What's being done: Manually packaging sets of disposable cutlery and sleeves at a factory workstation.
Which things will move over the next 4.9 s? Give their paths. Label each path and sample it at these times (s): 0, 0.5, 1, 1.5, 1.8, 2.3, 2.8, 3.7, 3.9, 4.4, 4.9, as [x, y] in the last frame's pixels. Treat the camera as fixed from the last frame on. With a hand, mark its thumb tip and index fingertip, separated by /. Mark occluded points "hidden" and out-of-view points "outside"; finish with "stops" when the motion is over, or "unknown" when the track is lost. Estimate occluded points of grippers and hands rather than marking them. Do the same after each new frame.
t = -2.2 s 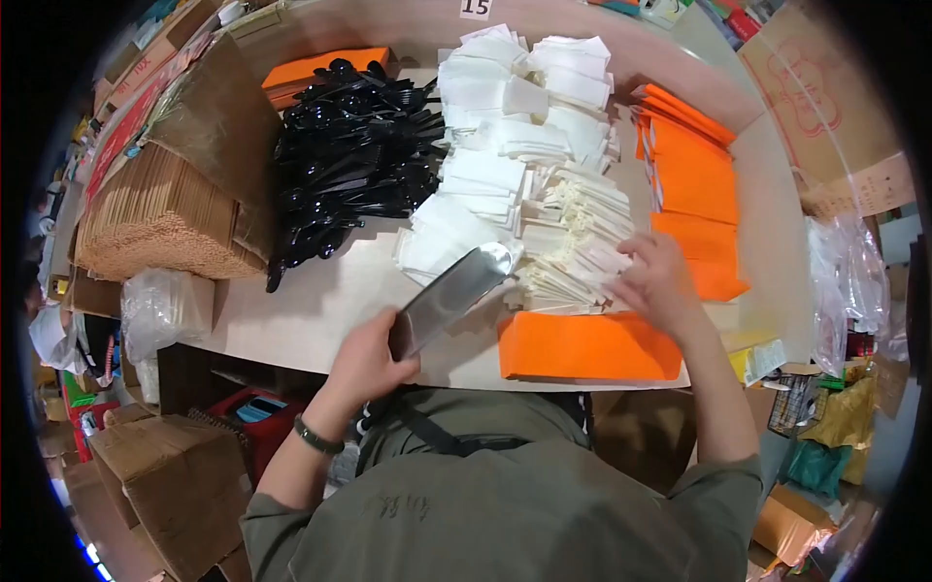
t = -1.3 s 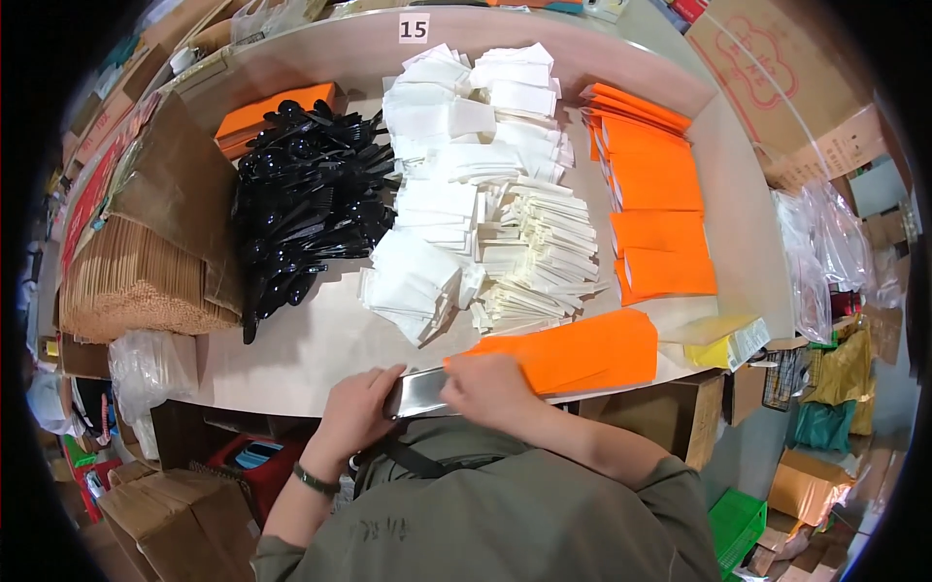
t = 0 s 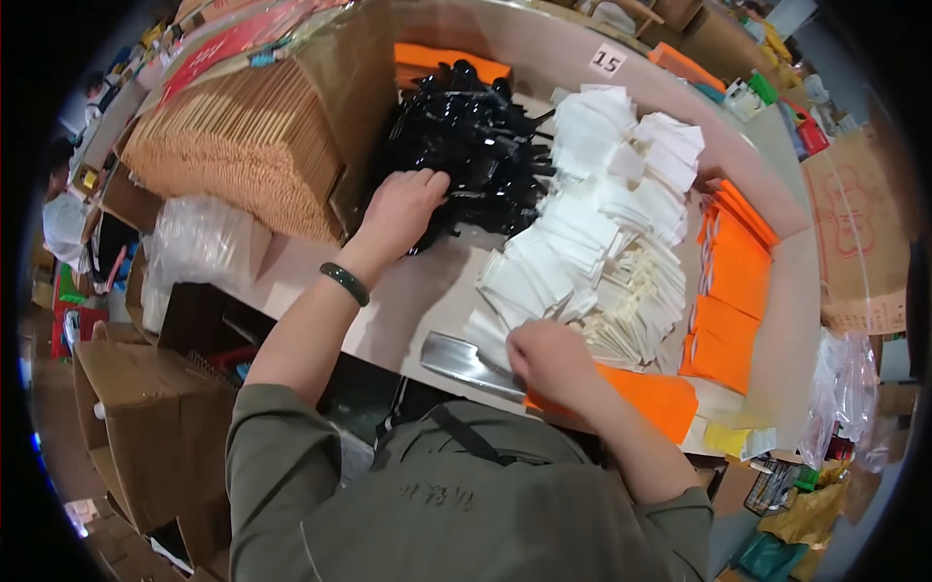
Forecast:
metal scoop tray: [478, 368] [478, 368] [478, 368] [478, 368] [478, 368] [478, 368] [521, 378] [505, 377] [493, 373] [480, 362] [480, 362]
orange paper sleeve: [626, 396] [626, 396] [626, 396] [626, 396] [626, 396] [625, 396] [653, 382] [717, 366] stops
orange paper sleeve: hidden hidden hidden hidden hidden hidden [664, 419] [645, 395] [639, 392] [614, 390] [614, 390]
black plastic spoon: hidden [481, 347] [483, 367] [483, 367] [483, 367] [490, 355] hidden hidden hidden hidden hidden
folded white napkin: [492, 340] [495, 347] [497, 353] [499, 360] [499, 360] [502, 360] hidden hidden hidden hidden hidden
pair of wooden chopsticks: hidden hidden hidden [251, 103] [460, 366] [487, 342] hidden hidden hidden hidden hidden
left hand: [440, 204]/[436, 196] [465, 357]/[470, 344] [291, 98]/[287, 103] [221, 153]/[221, 142] [384, 352]/[389, 349] [474, 348]/[453, 326] [486, 384]/[503, 345] [444, 391]/[462, 351] [462, 393]/[485, 341] [405, 285]/[406, 264] [409, 256]/[405, 240]
right hand: [520, 351]/[523, 343] [529, 376]/[531, 359] [541, 387]/[533, 361] [519, 416]/[515, 384] [538, 413]/[525, 388] [524, 400]/[535, 371] [559, 387]/[562, 372] [551, 377]/[559, 382] [533, 363]/[540, 366] [619, 310]/[625, 312] [545, 307]/[548, 308]

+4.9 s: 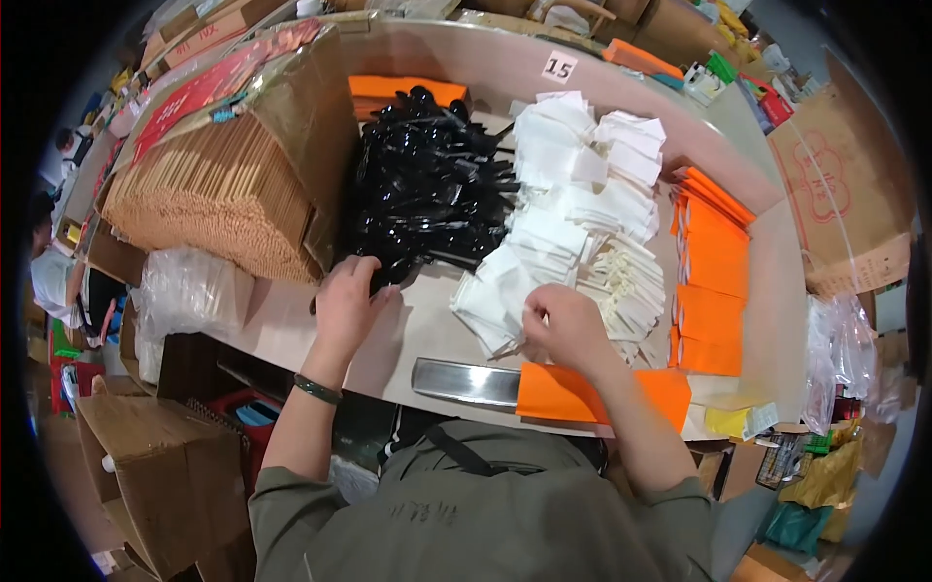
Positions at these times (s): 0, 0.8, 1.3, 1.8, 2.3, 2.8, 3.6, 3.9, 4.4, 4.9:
black plastic spoon: hidden [331, 303] [460, 386] stops
folded white napkin: [513, 303] [479, 378] stops
left hand: [388, 285]/[381, 270] [357, 290]/[359, 283] [397, 301]/[399, 285] [294, 129]/[287, 137] [333, 315]/[327, 304] [451, 333]/[441, 316] [448, 332]/[443, 325] stops
right hand: [526, 319]/[529, 319] [522, 382]/[524, 367] [496, 406]/[486, 389] [531, 395]/[521, 373] [520, 366]/[511, 342] [519, 358]/[512, 333] [522, 365]/[516, 341] [526, 365]/[522, 342] [531, 369]/[528, 344] [536, 365]/[531, 344]

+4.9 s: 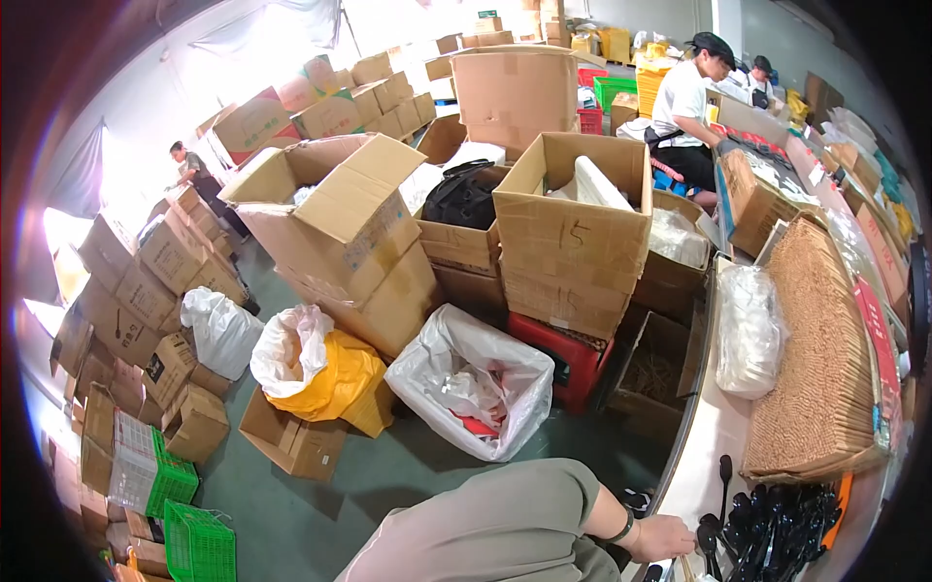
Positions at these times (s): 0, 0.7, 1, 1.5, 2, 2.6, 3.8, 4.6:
metal scoop tray: [650, 579] [650, 579] [650, 579] [650, 579] [650, 579] [650, 579] outside outside
pair of wooden chopsticks: hidden [685, 570] [685, 573] [686, 568] [669, 560] outside hidden hidden
left hand: [676, 556]/[676, 552] [673, 556]/[675, 554] [674, 556]/[675, 553] [673, 554]/[675, 550] [659, 530]/[662, 530] [647, 564]/[658, 557] outside [687, 518]/[706, 515]

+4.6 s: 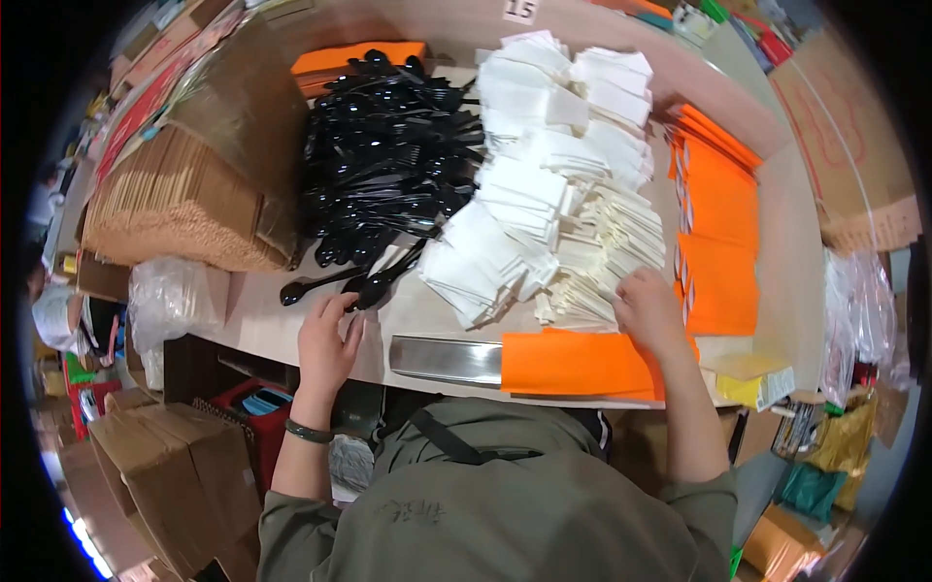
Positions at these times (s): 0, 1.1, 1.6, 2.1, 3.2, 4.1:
metal scoop tray: [457, 361] [457, 361] [457, 361] [457, 361] [457, 361] [593, 380]
orange paper sleeve: [585, 362] [585, 362] [585, 362] [585, 362] [592, 366] [720, 311]
black plastic spoon: hidden [397, 259] [454, 357] [446, 359] [461, 346] hidden
folded white napkin: hidden [425, 361] [450, 363] [450, 363] hidden hidden
left hand: [365, 325]/[356, 300] [394, 275]/[389, 260] [432, 355]/[435, 341] [188, 153]/[183, 152] [471, 357]/[460, 331] [510, 422]/[521, 387]
right hand: [622, 300]/[621, 293] [461, 370]/[471, 360] [499, 386]/[479, 364] [500, 389]/[485, 368] [498, 385]/[501, 353] [545, 380]/[561, 358]

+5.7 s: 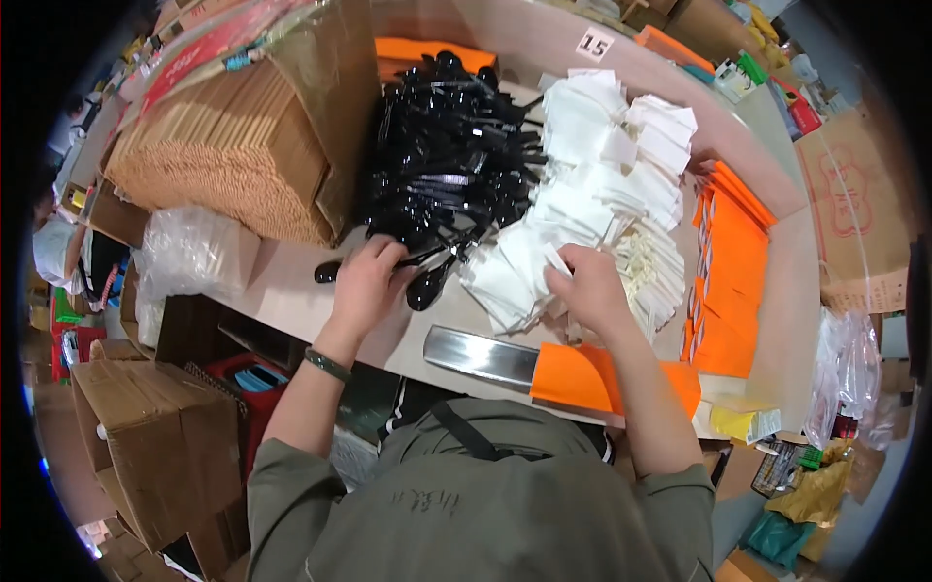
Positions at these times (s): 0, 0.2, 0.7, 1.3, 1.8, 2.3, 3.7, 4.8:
metal scoop tray: [489, 359] [489, 359] [489, 359] [489, 359] [489, 359] [489, 359] [601, 417] [486, 360]
orange paper sleeve: hidden hidden hidden hidden hidden hidden [645, 381] [611, 383]
black plastic spoon: [335, 271] [335, 271] [356, 272] [462, 352] [462, 352] [462, 352] hidden hidden
black plastic spoon: hidden hidden hidden [357, 267] [357, 267] [357, 267] [357, 267] [375, 283]
small wrapped toothpick: [558, 263] [483, 336] hidden hidden hidden hidden hidden hidden
left hand: [414, 272]/[408, 258] [427, 268]/[424, 257] [374, 281]/[382, 268] [360, 226]/[373, 210] [247, 129]/[248, 128] [375, 334]/[382, 329] [534, 426]/[555, 396] [377, 291]/[373, 280]
right hand: [541, 276]/[553, 276] [504, 359]/[510, 353] [514, 371]/[521, 351] [522, 390]/[504, 368] [506, 394]/[496, 372] [537, 394]/[520, 371] [560, 398]/[575, 360] [613, 291]/[616, 293]

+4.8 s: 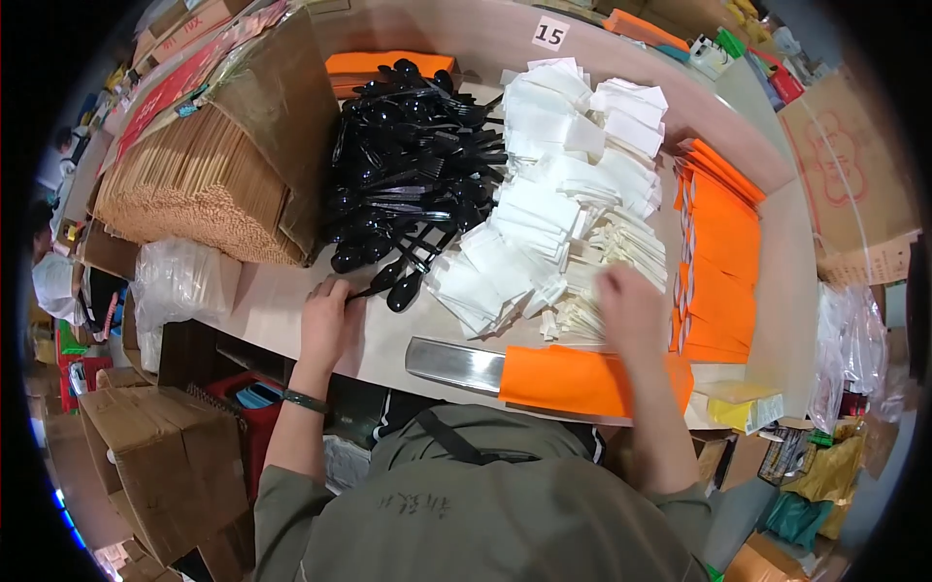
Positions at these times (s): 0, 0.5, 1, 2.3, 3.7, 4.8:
metal scoop tray: [466, 368] [466, 368] [466, 368] [466, 368] [515, 324] [471, 365]
black plastic spoon: [354, 295] [340, 318] [436, 338] [445, 352] hidden hidden
folded white napkin: hidden [481, 318] [468, 356] [468, 356] hidden hidden
left hand: [356, 302]/[351, 292] [342, 333]/[338, 324] [423, 348]/[422, 335] [263, 321]/[268, 317] [472, 392]/[471, 361] [425, 351]/[423, 307]
right hand: [592, 285]/[597, 288] [498, 331]/[503, 329] [489, 363]/[490, 350] [500, 389]/[491, 361] [626, 369]/[639, 354] [623, 310]/[622, 298]

